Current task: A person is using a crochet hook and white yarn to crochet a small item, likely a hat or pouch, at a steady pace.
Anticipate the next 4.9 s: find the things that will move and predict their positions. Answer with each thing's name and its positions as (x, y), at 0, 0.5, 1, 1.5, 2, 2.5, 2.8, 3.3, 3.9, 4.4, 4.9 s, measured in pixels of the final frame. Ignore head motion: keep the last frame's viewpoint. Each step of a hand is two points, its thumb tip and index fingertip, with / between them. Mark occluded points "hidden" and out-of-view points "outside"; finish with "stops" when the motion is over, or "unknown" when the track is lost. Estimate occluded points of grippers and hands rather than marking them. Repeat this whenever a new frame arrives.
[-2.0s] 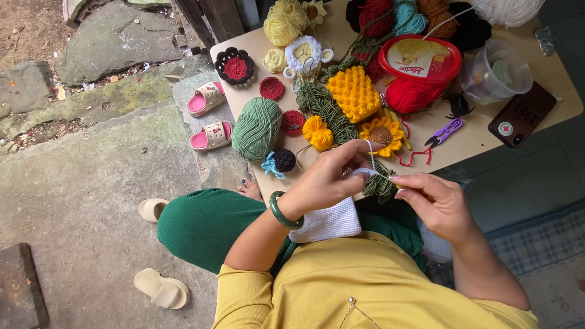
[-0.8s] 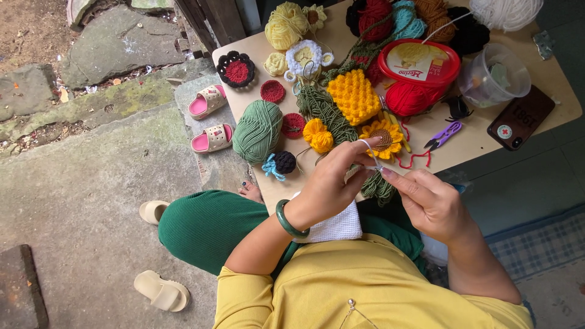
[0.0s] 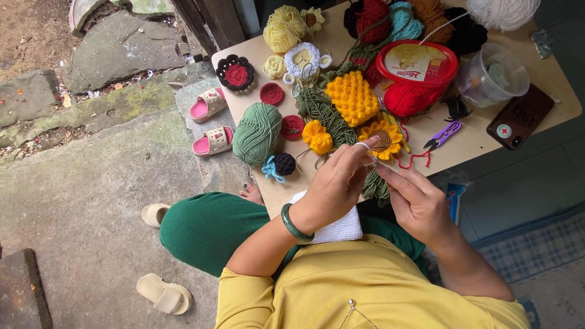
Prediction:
yellow-handled crochet hook: (388, 168) (382, 176) (385, 177) (383, 179) (390, 185) (385, 176) (400, 183) (393, 186) (375, 168) (353, 164) (357, 158)
white crocheted piece with tube strap: (337, 227) (337, 227) (338, 227) (333, 225) (333, 228) (333, 226) (328, 223) (326, 223) (318, 224) (302, 226) (312, 223)
left hand: (370, 166)/(379, 141) (370, 165)/(370, 135) (371, 165)/(374, 136) (369, 176)/(359, 123) (365, 175)/(372, 134) (374, 179)/(379, 137) (367, 180)/(375, 141) (362, 181)/(375, 154) (349, 176)/(369, 142) (330, 173)/(319, 124) (336, 158)/(332, 122)
right hand: (387, 180)/(371, 163) (380, 178)/(374, 161) (387, 182)/(383, 164) (384, 180)/(376, 165) (390, 189)/(377, 171) (388, 182)/(397, 157) (392, 183)/(401, 163) (397, 191)/(388, 182) (382, 176)/(369, 160) (358, 170)/(346, 150) (368, 166)/(349, 155)

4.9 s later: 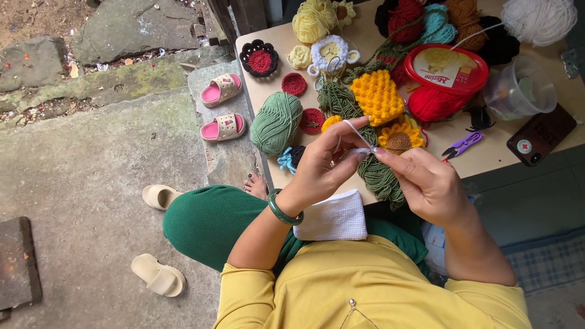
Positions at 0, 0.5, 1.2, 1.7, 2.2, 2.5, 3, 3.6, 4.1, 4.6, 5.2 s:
yellow-handled crochet hook: (384, 157) (384, 161) (384, 165) (382, 164) (387, 165) (386, 160) (395, 178) (395, 170) (405, 178) stops
white crocheted piece with tube strap: (333, 218) (340, 219) (346, 219) (346, 220) (342, 219) (339, 218) (339, 219) (346, 223) (338, 218) stops
left hand: (364, 155)/(366, 117) (364, 153)/(368, 126) (371, 155)/(365, 129) (376, 155)/(359, 114) (378, 162)/(364, 110) (375, 163)/(362, 111) (364, 165)/(374, 117) (386, 165)/(394, 123) (375, 169)/(377, 121) (370, 173)/(384, 134) (380, 174)/(393, 135)
right hand: (394, 167)/(377, 153) (400, 171)/(378, 157) (385, 173)/(377, 152) (386, 169)/(382, 150) (390, 171)/(385, 152) (391, 168)/(381, 152) (394, 179)/(376, 158) (399, 173)/(394, 146) (397, 177)/(396, 163) (404, 189)/(399, 181) (405, 186)/(397, 170)

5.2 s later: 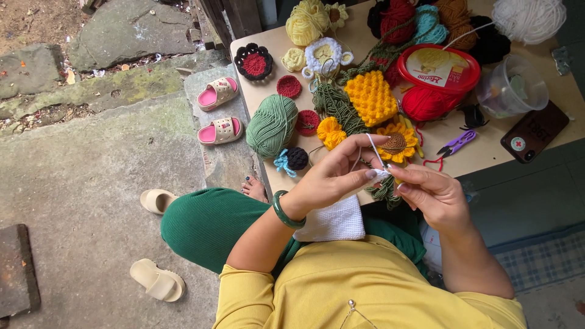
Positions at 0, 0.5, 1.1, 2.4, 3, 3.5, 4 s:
yellow-handled crochet hook: (398, 181) (388, 170) (385, 166) (391, 173) stops
white crocheted piece with tube strap: (332, 220) (335, 222) (341, 223) (350, 225) (350, 229) (335, 221) (345, 227)
left hand: (375, 174)/(386, 136) (373, 173)/(377, 128) (373, 166)/(373, 128) (375, 165)/(379, 138) (382, 170)/(373, 135) (367, 176)/(364, 121) (381, 172)/(402, 138)
right hand: (400, 185)/(391, 170) (402, 184)/(386, 169) (394, 181)/(380, 160) (393, 183)/(387, 161) (392, 183)/(393, 162) (400, 181)/(380, 166) (395, 182)/(389, 163)

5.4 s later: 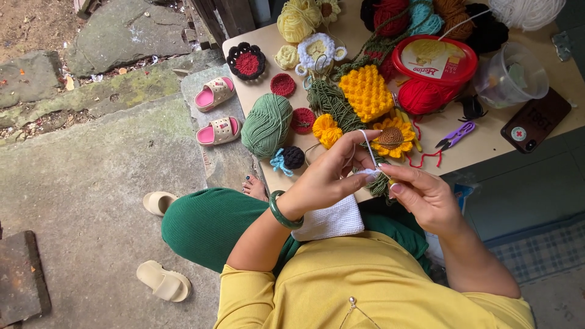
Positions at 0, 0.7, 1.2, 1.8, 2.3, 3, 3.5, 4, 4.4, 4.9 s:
yellow-handled crochet hook: (391, 183) hidden hidden (385, 178) (384, 177) (389, 183) (389, 178) (390, 187) (392, 188) (393, 166)
white crocheted piece with tube strap: (331, 218) (337, 221) (341, 222) (345, 225) (336, 220) (338, 225) (332, 222) (328, 218) (329, 223) (330, 215)
left hand: (373, 180)/(379, 129) (365, 172)/(372, 133) (365, 168)/(368, 131) (372, 166)/(371, 131) (372, 176)/(361, 120) (368, 177)/(380, 133) (370, 180)/(376, 130) (357, 184)/(378, 146) (374, 187)/(386, 141) (361, 180)/(363, 115)
right hand: (393, 186)/(381, 166) (394, 185)/(376, 171) (385, 181)/(374, 164) (384, 180)/(381, 159) (381, 179)/(378, 163) (391, 187)/(380, 163) (388, 183)/(390, 163) (396, 194)/(388, 187) (396, 192)/(384, 174) (397, 176)/(387, 152)

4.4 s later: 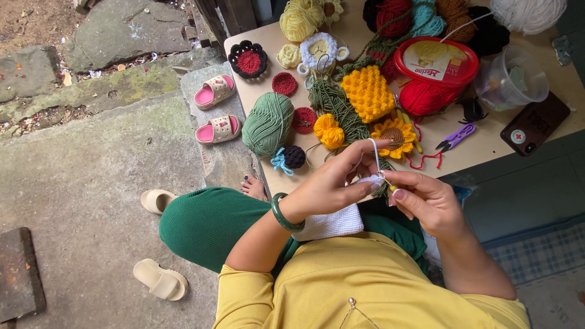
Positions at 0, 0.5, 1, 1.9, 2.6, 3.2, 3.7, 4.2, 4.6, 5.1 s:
yellow-handled crochet hook: (393, 188) (395, 165) (408, 208) (415, 159) (507, 27) (392, 170) (382, 175) (376, 151) (384, 152) (384, 152)
white crocheted piece with tube strap: (330, 222) (333, 213) (251, 157) (340, 219) (315, 139) (299, 87) (298, 84) (300, 79) (307, 88) (301, 82)
left hand: (376, 187)/(388, 141) (364, 179)/(367, 115) (356, 224)/(333, 173) (396, 182)/(386, 106) unknown
right hand: (397, 192)/(386, 174) (399, 176)/(390, 152) (433, 231)/(392, 228) (422, 168)/(414, 149) (477, 66)/(493, 27) (390, 175)/(385, 162) (382, 179)/(377, 172) (372, 151)/(364, 155) (451, 162)/(448, 156) (499, 199)/(495, 195)

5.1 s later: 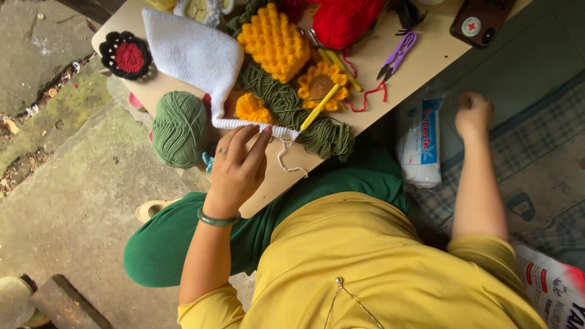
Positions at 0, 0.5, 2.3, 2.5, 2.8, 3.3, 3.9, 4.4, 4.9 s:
plastic bag of cotton with blue label: (420, 142) (409, 145) (447, 160) (429, 174) (343, 187) stops
white cotton wad: hidden hidden hidden hidden (389, 99) (339, 108) (325, 128) (285, 60) (273, 69)
small white cotton tuft: hidden hidden hidden hidden hidden hidden hidden (363, 110) (310, 136)
left hand: (259, 144)/(269, 129) (348, 208)/(357, 197) (446, 182)/(427, 111) (428, 181)/(416, 144) (376, 221)/(381, 215) (313, 283)/(299, 276) (297, 141)/(299, 131) (329, 98)/(329, 68) (295, 130)/(289, 122)
right hand: (463, 97)/(459, 93) (400, 111)/(403, 115) unknown

